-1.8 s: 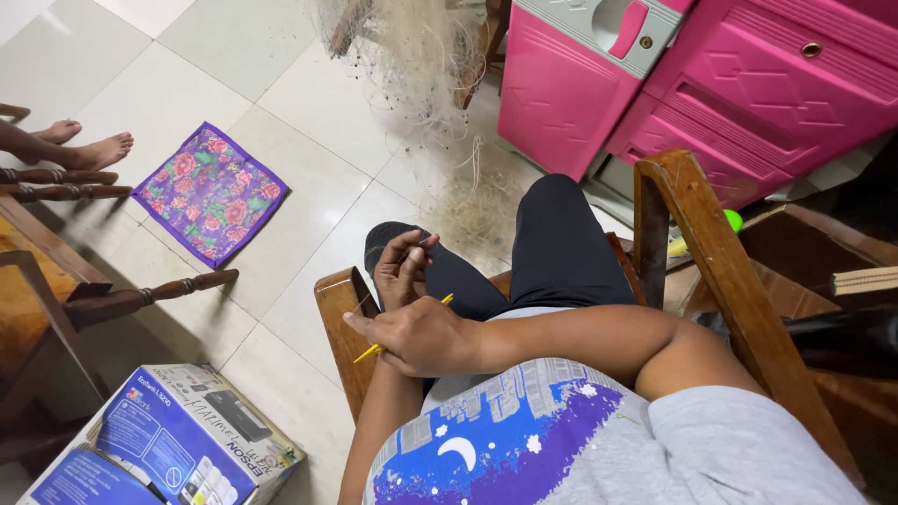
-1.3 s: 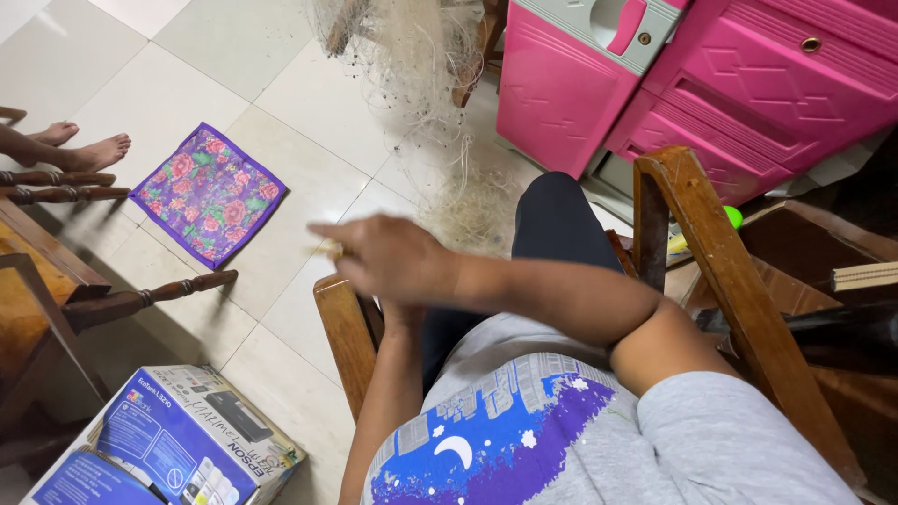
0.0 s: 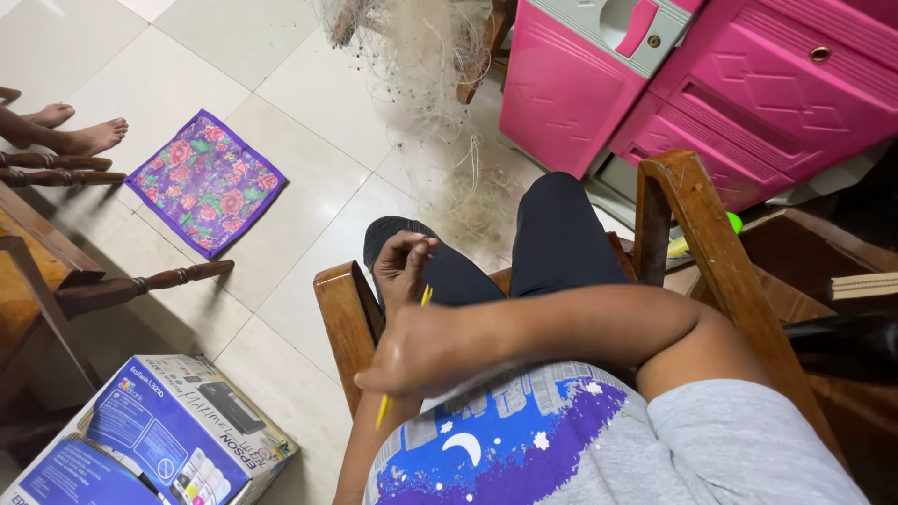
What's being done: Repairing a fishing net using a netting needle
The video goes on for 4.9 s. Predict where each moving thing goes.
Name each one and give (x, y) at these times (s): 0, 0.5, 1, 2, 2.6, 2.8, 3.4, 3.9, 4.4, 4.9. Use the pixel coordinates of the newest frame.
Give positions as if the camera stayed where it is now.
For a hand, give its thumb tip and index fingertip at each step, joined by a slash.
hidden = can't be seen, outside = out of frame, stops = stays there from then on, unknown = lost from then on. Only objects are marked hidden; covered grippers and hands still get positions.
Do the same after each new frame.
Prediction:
yellow netting needle: (404, 356) (409, 356) (449, 283) (421, 241) (478, 283) (465, 339) (459, 329) (482, 261) (478, 213) (445, 231)
left hand: (424, 243)/(420, 238) (429, 249)/(434, 236) (397, 240)/(411, 241) (412, 243)/(424, 251) (393, 237)/(427, 234) (404, 237)/(426, 233) stops
right hand: (380, 375)/(373, 379) (394, 383)/(376, 378) (425, 342)/(377, 294) (406, 252)/(404, 245) (465, 298)/(446, 271) (446, 342)/(423, 341) (431, 347)/(420, 347) (441, 276)/(434, 263) (438, 223)/(446, 219) (415, 249)/(412, 241)

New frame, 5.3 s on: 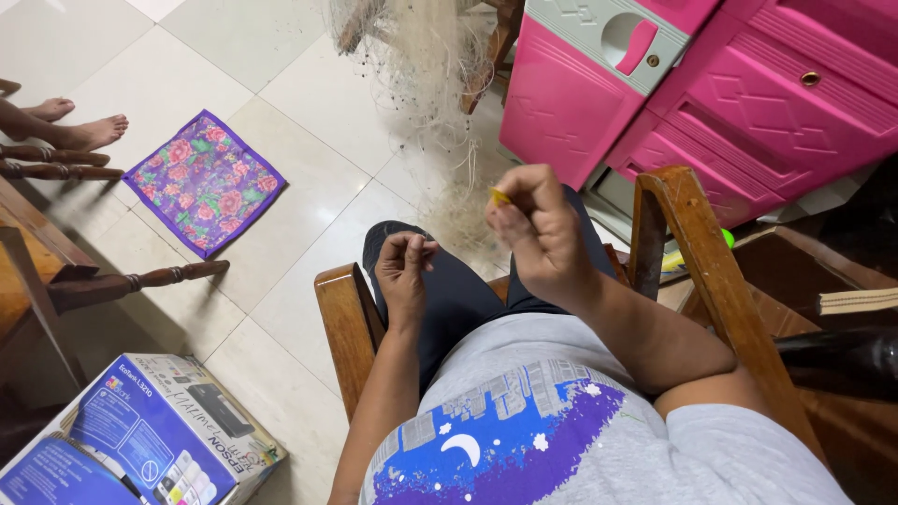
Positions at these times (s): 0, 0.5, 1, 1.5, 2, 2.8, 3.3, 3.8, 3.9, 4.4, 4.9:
yellow netting needle: (501, 198) (497, 251) (504, 221) (455, 237) (485, 231) (494, 204) (490, 211) stops
left hand: (417, 236)/(420, 241) (415, 239)/(419, 232) (432, 241)/(426, 237) (418, 242)/(416, 221) (408, 236)/(413, 235) (379, 238)/(391, 244) (377, 241)/(386, 248) (379, 241)/(390, 245) (377, 240)/(388, 246) (395, 241)/(384, 256) (420, 242)/(391, 253)
right hand: (500, 208)/(497, 197) (478, 263)/(456, 270) (463, 211)/(441, 222) (447, 235)/(444, 245) (480, 231)/(476, 239) (483, 206)/(476, 220) (482, 214)/(474, 226) stops

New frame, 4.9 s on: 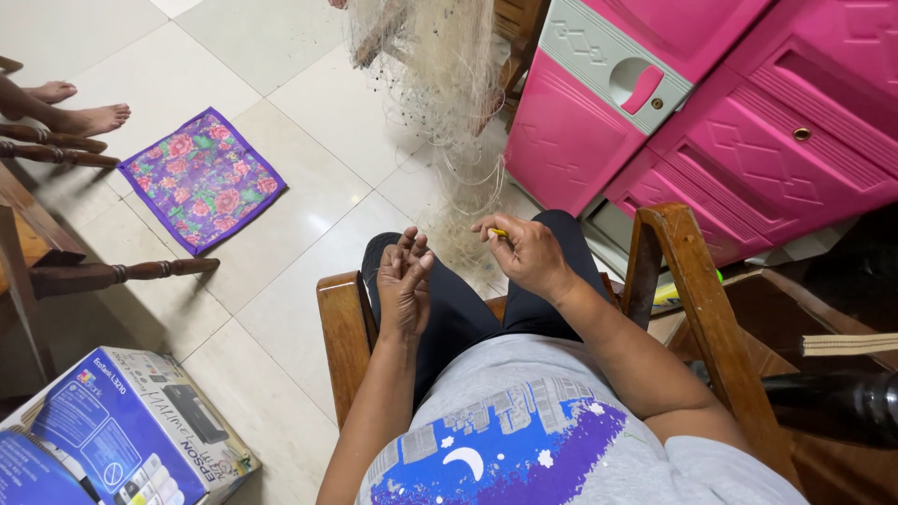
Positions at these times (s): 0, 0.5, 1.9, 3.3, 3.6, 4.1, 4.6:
yellow netting needle: (500, 233) (501, 226) (487, 238) (399, 203) (407, 227) (410, 242) (304, 218)
left hand: (429, 257)/(400, 265) (434, 263)/(407, 269) (391, 255)/(381, 272) (386, 253)/(390, 253) (390, 258)/(395, 262) (373, 264)/(386, 236) (358, 259)/(349, 231)
right hand: (494, 237)/(487, 245) (493, 228)/(484, 237) (485, 239)/(473, 252) (396, 233)/(409, 237) (413, 252)/(417, 252) (428, 291)/(399, 278) (307, 224)/(292, 226)

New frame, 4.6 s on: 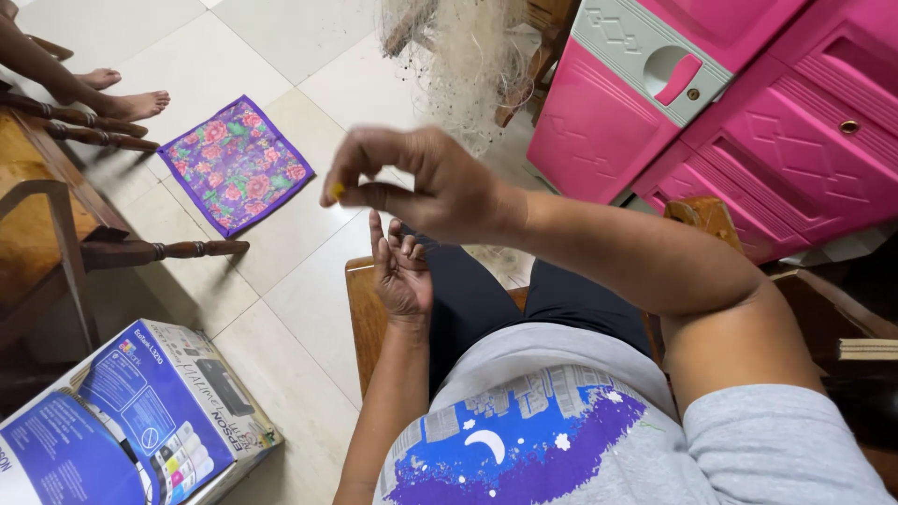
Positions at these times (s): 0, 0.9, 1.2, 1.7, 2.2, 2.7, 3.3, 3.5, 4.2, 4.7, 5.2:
yellow netting needle: (338, 191) (380, 75) (390, 76) (397, 68) (395, 56) (476, 200) (470, 217) (460, 218) (491, 281) (491, 300) (501, 329)
translucent white fishing net: (467, 77) (462, 193) (467, 202) (470, 183) (471, 173) (463, 86) (466, 87) stops
left hand: (382, 242)/(375, 215) (406, 236)/(383, 214) (410, 232)/(383, 214) (416, 233)/(391, 213) (421, 233)/(397, 212) (421, 229)/(404, 207) (426, 232)/(418, 208) (434, 233)/(427, 206) (435, 229)/(422, 206) (428, 234)/(415, 210) (418, 240)/(408, 211)
right hand: (341, 197)/(327, 198) (358, 35)/(355, 24) (371, 44)/(368, 26) (375, 8)/(365, 40) outside/(360, 26) (437, 212)/(435, 208) (433, 227)/(436, 223) (424, 230)/(422, 228) (466, 293)/(462, 259) (476, 298)/(471, 256) (473, 344)/(444, 340)

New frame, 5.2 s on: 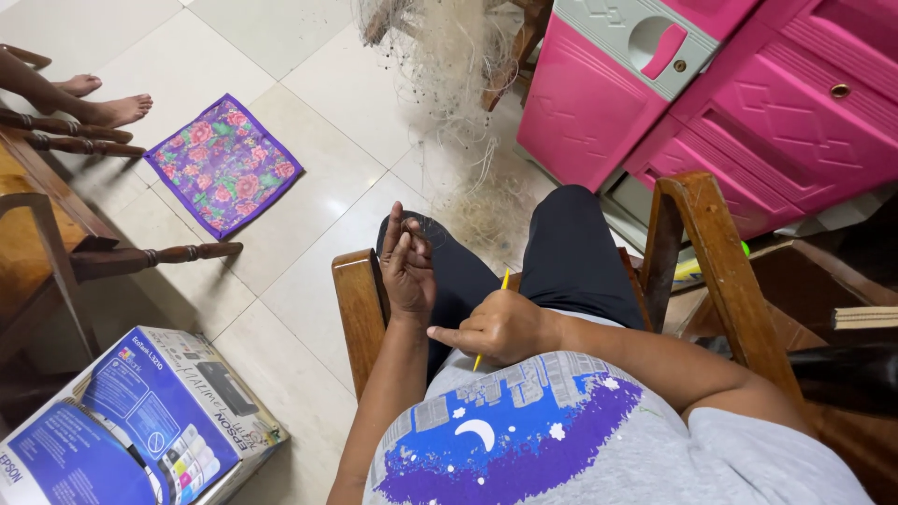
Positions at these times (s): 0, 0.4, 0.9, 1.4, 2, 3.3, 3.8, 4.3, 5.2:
yellow netting needle: (491, 320) (533, 296) (518, 295) (467, 251) (445, 171) (434, 253) (433, 253) (427, 294) (465, 228)
left hand: (405, 233)/(393, 205) (428, 239)/(394, 204) (446, 238)/(412, 208) (433, 241)/(415, 218) (417, 237)/(408, 211) (421, 236)/(423, 213) (408, 236)/(417, 216) (411, 237)/(420, 218) (413, 234)/(414, 212)
right hand: (464, 336)/(434, 334) (489, 287)/(474, 291) (470, 288)/(455, 288) (431, 319)/(419, 292) (408, 216)/(415, 204) (427, 291)/(421, 277) (426, 280)/(430, 271) (424, 319)/(414, 326) (452, 240)/(445, 250)

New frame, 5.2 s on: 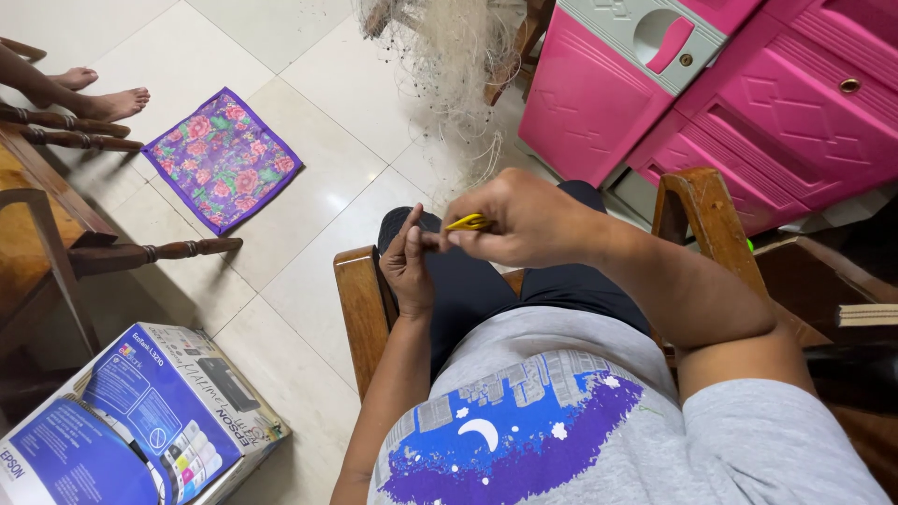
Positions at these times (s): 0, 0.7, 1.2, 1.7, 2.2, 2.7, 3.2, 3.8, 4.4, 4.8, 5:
yellow netting needle: (469, 223) (480, 232) (495, 215) (458, 224) (507, 240) (498, 306) (491, 165) hidden hidden (455, 216) (375, 269)
left hand: (415, 229)/(416, 207) (427, 227)/(411, 206) (424, 226)/(410, 206) (436, 229)/(419, 206) (431, 226)/(415, 205) (456, 232)/(434, 207) (512, 269)/(513, 246) (518, 279)/(523, 252) (516, 276)/(522, 249) (488, 261)/(463, 249) (482, 256)/(462, 250)
right hand: (456, 236)/(449, 246) (472, 235)/(432, 210) (461, 212)/(469, 206) (436, 232)/(432, 219) (496, 263)/(497, 234) (471, 289)/(466, 290) (530, 156)/(514, 167) (537, 154)/(538, 174) (524, 168)/(522, 188) (469, 221)/(478, 201) (385, 246)/(384, 250)

